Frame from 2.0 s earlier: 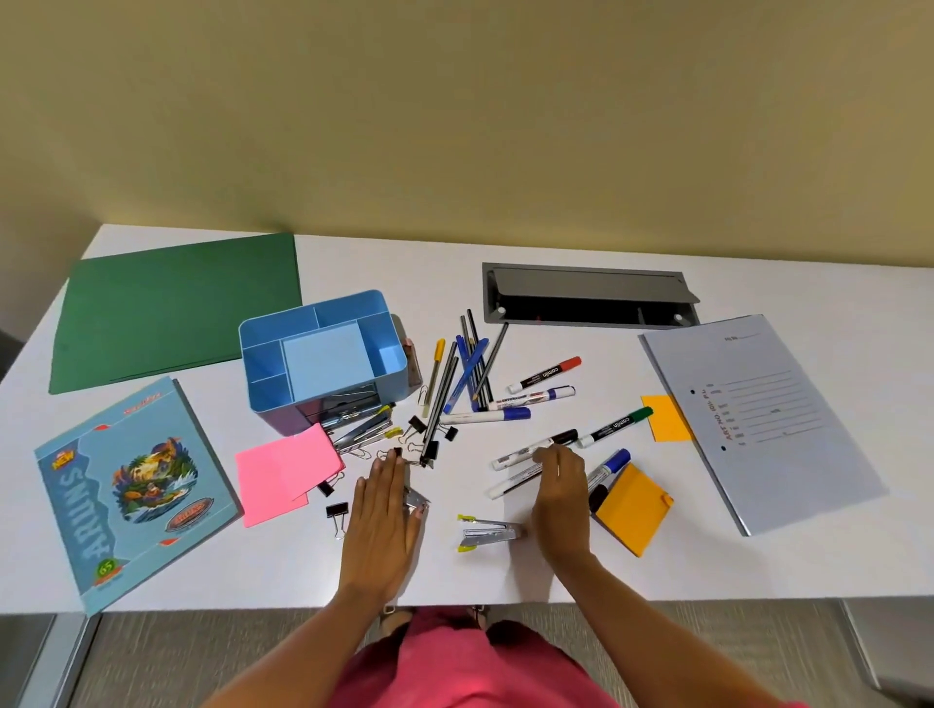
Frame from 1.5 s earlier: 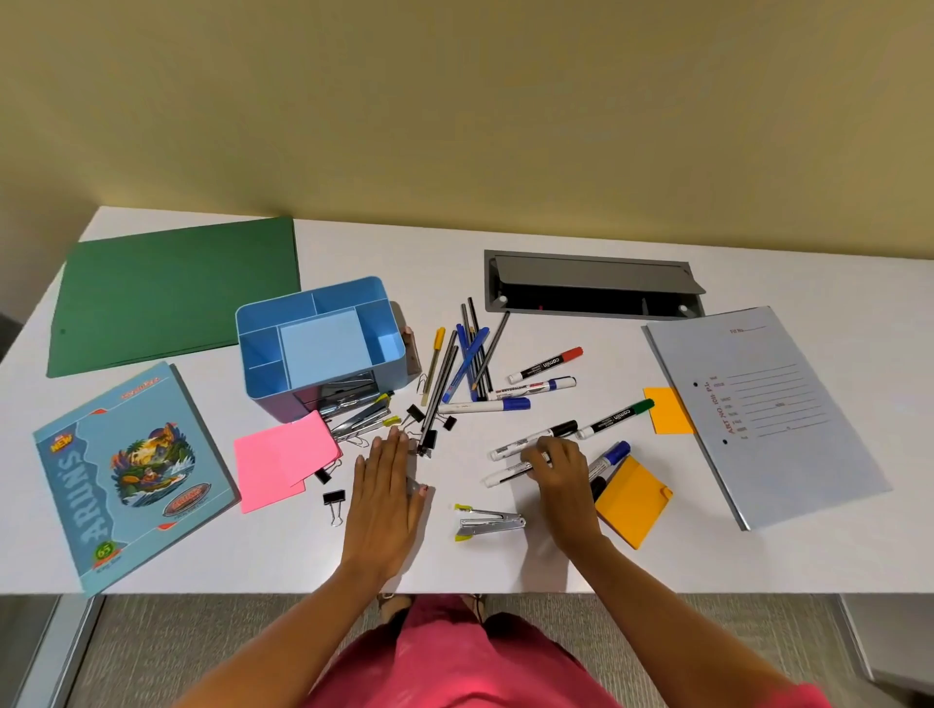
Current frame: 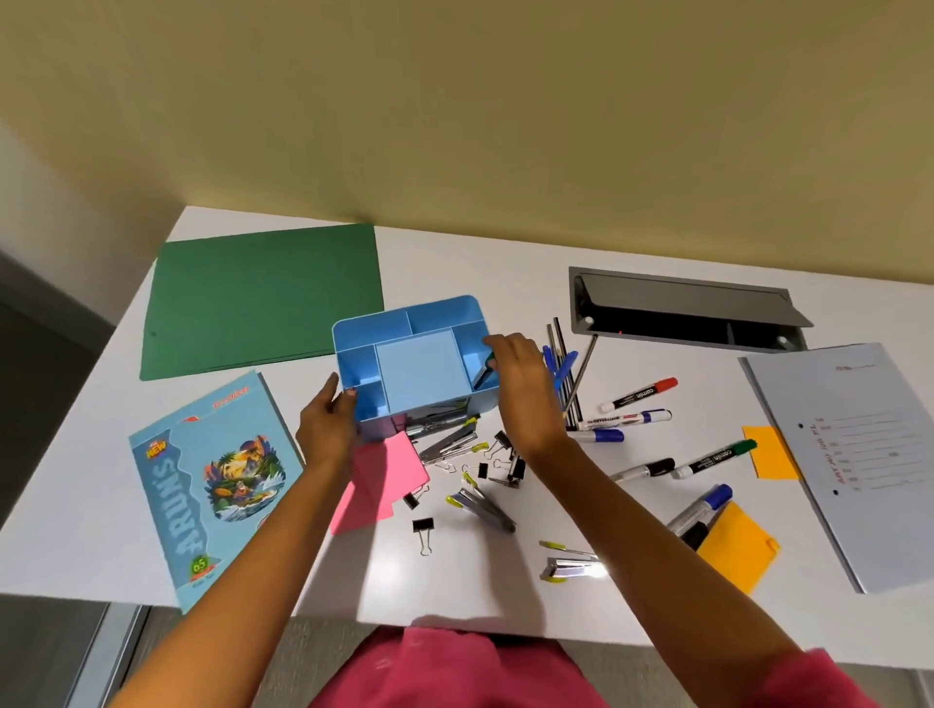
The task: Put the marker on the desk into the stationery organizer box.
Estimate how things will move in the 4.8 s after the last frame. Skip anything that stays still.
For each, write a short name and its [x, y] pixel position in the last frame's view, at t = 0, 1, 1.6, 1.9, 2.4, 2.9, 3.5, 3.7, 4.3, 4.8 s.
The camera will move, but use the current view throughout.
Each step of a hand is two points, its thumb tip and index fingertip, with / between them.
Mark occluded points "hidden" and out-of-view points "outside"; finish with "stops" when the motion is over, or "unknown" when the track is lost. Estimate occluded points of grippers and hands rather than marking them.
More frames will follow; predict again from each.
blue-capped white marker: [591, 435] [555, 436] [567, 399] [521, 326] [478, 377] [482, 376] [497, 363] stops
slim white marker with blue clip: [629, 419] [629, 419] [629, 419] [629, 419] [629, 419] [629, 419] [615, 422] [606, 417] [506, 345] [480, 374]
right hand: [512, 388]/[487, 343] [578, 451]/[573, 429] [564, 420]/[579, 413] [550, 344]/[554, 326] [494, 360]/[478, 350] [497, 354]/[491, 333] [644, 437]/[643, 417] [635, 441]/[638, 429] [546, 338]/[531, 326] [490, 386]/[482, 361]

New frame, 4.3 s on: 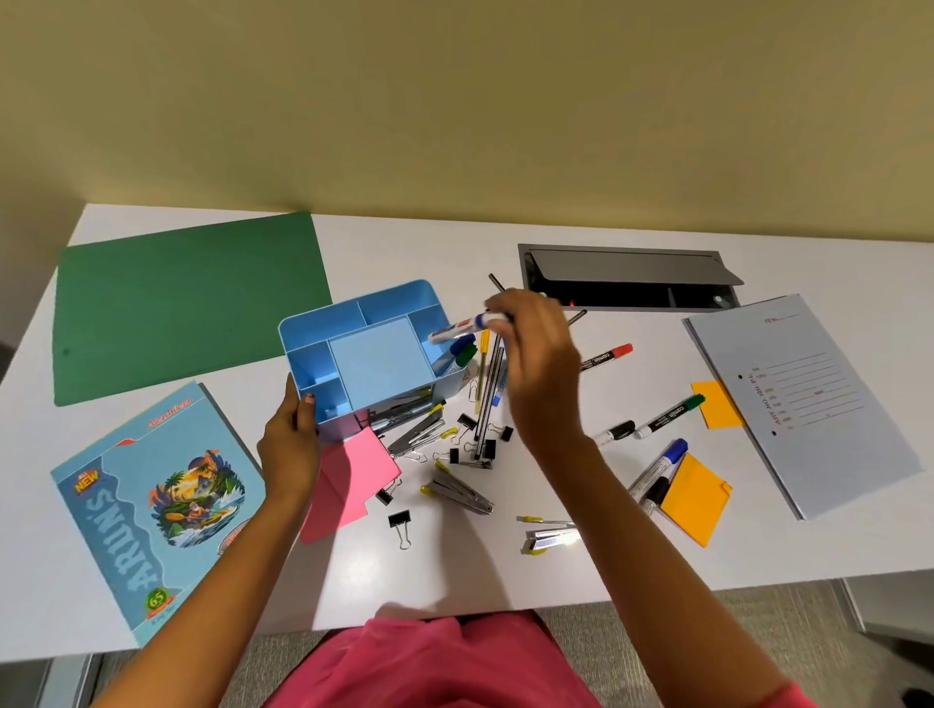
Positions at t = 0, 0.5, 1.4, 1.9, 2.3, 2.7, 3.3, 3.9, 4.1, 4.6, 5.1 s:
slim white marker with blue clip: [468, 326] [443, 359] [450, 352] [450, 352] [450, 352] [450, 352] [450, 352] [450, 352] [450, 352] [450, 352] hidden
black-capped marker: [610, 434] [610, 434] [590, 444] [623, 404] [503, 337] [453, 359] [448, 361] stops
green-capped marker with black label: [670, 416] [670, 416] [670, 416] [670, 416] [670, 416] [670, 416] [670, 416] [631, 351] [631, 349] [610, 348] [473, 296]
right hand: [508, 314]/[493, 304] [454, 370]/[444, 345] [611, 415]/[633, 413] [622, 391]/[643, 384] [524, 329]/[547, 310] [455, 358]/[460, 340] [466, 356]/[475, 349] [611, 355]/[638, 363] [602, 368]/[619, 378] [566, 355]/[579, 355] [447, 308]/[454, 307]

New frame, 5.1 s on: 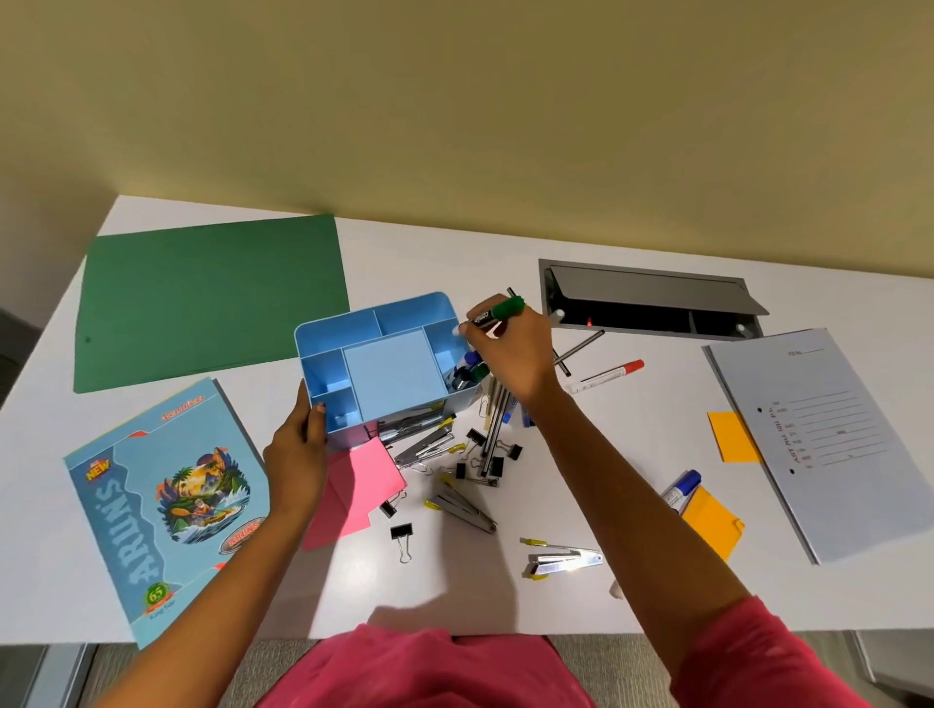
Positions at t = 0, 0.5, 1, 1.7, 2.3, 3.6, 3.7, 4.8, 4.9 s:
green-capped marker with black label: [492, 314] [457, 346] [462, 356] [462, 356] hidden hidden hidden hidden hidden
red-capped marker: [606, 375] [606, 375] [613, 358] [620, 343] [483, 310] [465, 365] stops
blue-capped marker: [680, 491] [680, 491] [680, 491] [680, 491] [680, 491] [677, 495] [679, 494] [509, 339] [485, 339]
right hand: [464, 324]/[472, 323] [454, 334]/[455, 334] [587, 353]/[610, 346] [604, 366]/[621, 369] [473, 311]/[488, 301] [669, 501]/[675, 508] [664, 495]/[673, 504] [495, 344]/[503, 346] [480, 340]/[489, 342]

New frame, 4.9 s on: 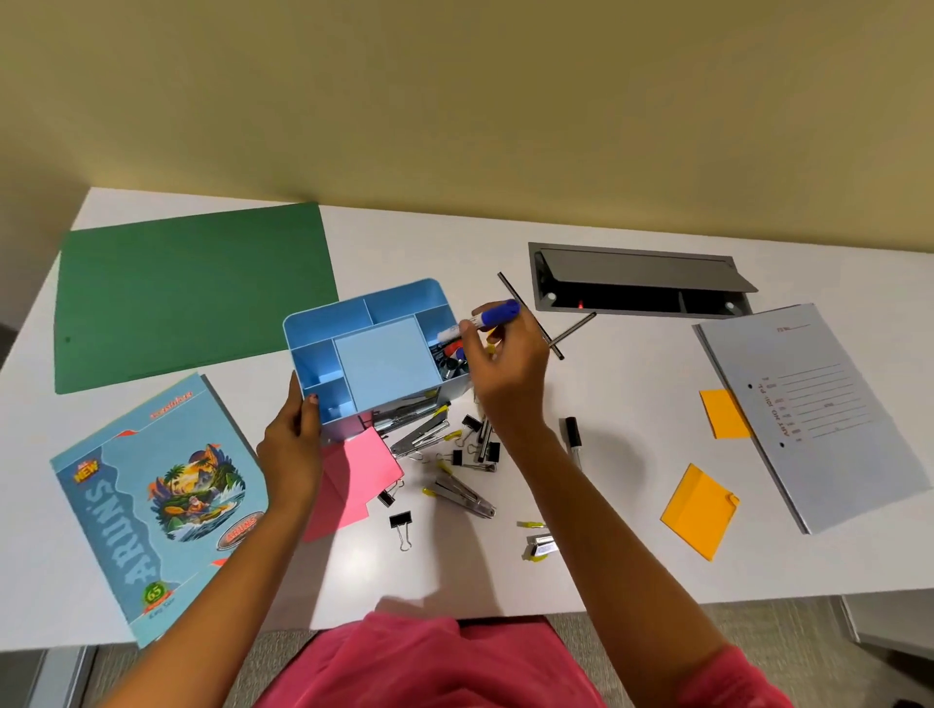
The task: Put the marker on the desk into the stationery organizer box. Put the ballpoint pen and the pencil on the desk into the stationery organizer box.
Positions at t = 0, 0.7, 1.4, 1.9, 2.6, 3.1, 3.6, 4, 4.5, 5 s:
blue-capped marker: [479, 323] [474, 348] [474, 348] [474, 348] hidden hidden hidden hidden hidden hidden
black-capped white marker: [574, 445] [574, 445] [591, 432] [552, 311] [450, 328] [441, 323] [433, 318] stops
blue ballpoint pen: [524, 354] [524, 354] [524, 354] [524, 354] [524, 354] [524, 354] [524, 354] [524, 354] [524, 343] [522, 335]
right hand: [473, 324]/[483, 327] [502, 345]/[506, 335] [587, 437]/[597, 420] [568, 312]/[600, 288] [454, 323]/[449, 322] [424, 328]/[430, 310] [423, 314]/[426, 302] [426, 311]/[439, 284] [517, 366]/[525, 374] [524, 359]/[529, 371]

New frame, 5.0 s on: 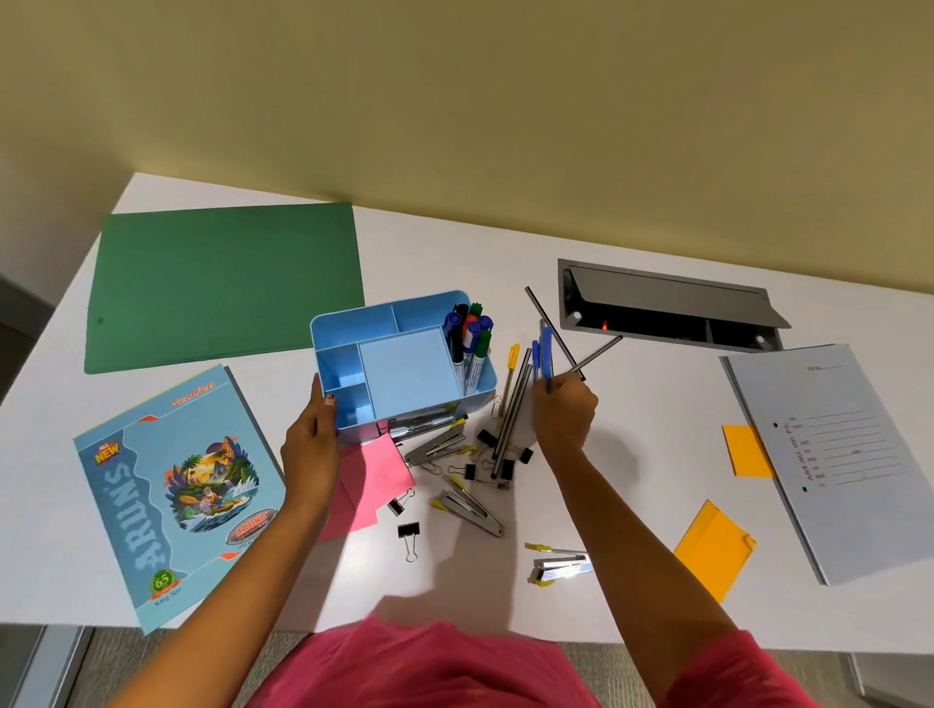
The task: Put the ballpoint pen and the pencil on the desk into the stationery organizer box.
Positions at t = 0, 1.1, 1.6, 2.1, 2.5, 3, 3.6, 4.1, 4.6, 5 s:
blue ballpoint pen: [546, 355] [353, 386] [347, 393] stops
blue-capped ballpoint pen: [536, 363] [536, 363] [536, 363] [531, 372] [540, 362] [365, 388] [352, 384] stops
yellow-capped pen: [509, 375] [509, 375] [509, 375] [509, 375] [509, 375] [509, 375] [507, 371] [505, 368] [539, 340] [458, 358]
right hand: [545, 378]/[549, 391] [353, 383]/[363, 376] [519, 378]/[518, 380] [532, 397]/[544, 397] [502, 369]/[504, 380] [372, 391]/[378, 390] [519, 353]/[514, 347] [499, 381]/[513, 379] [532, 373]/[537, 376] [448, 351]/[446, 360]

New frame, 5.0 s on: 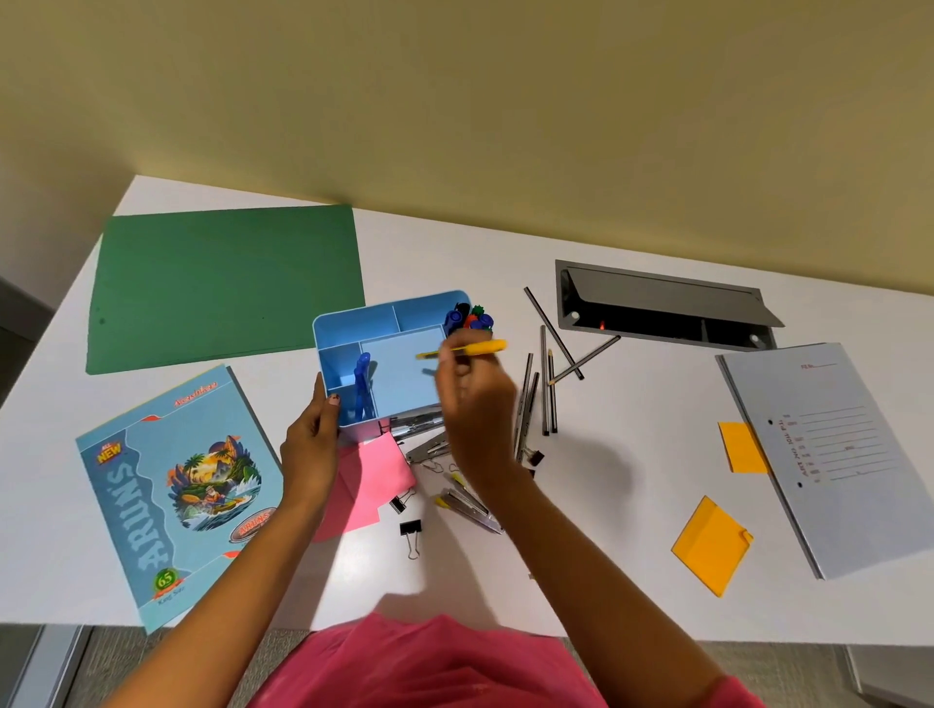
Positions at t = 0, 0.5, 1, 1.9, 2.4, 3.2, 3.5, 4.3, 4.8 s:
blue stationery organizer box: [404, 365] [404, 359] [404, 361] [405, 366] [403, 365] [380, 367] [381, 368] [381, 369] [380, 361]
yellow-capped pen: [464, 350] [385, 359] [366, 378] [344, 402] stops
black-capped pen: [419, 428] [419, 428] [419, 428] [419, 428] [419, 428] [419, 428] [407, 436] [444, 405] [366, 355]
left hand: [329, 396]/[333, 384] [330, 392]/[338, 381] [331, 392]/[333, 377] [330, 393]/[329, 379] [328, 394]/[334, 389] [297, 391]/[309, 388] [299, 392]/[313, 392] [301, 395]/[321, 414] [300, 393]/[322, 413]
right hand: [451, 348]/[449, 357] [372, 374]/[380, 371] [362, 382]/[374, 373] [497, 451]/[500, 423] [507, 453]/[527, 421] [490, 452]/[477, 431] [448, 480]/[429, 450] [489, 430]/[476, 422] [347, 382]/[356, 377]

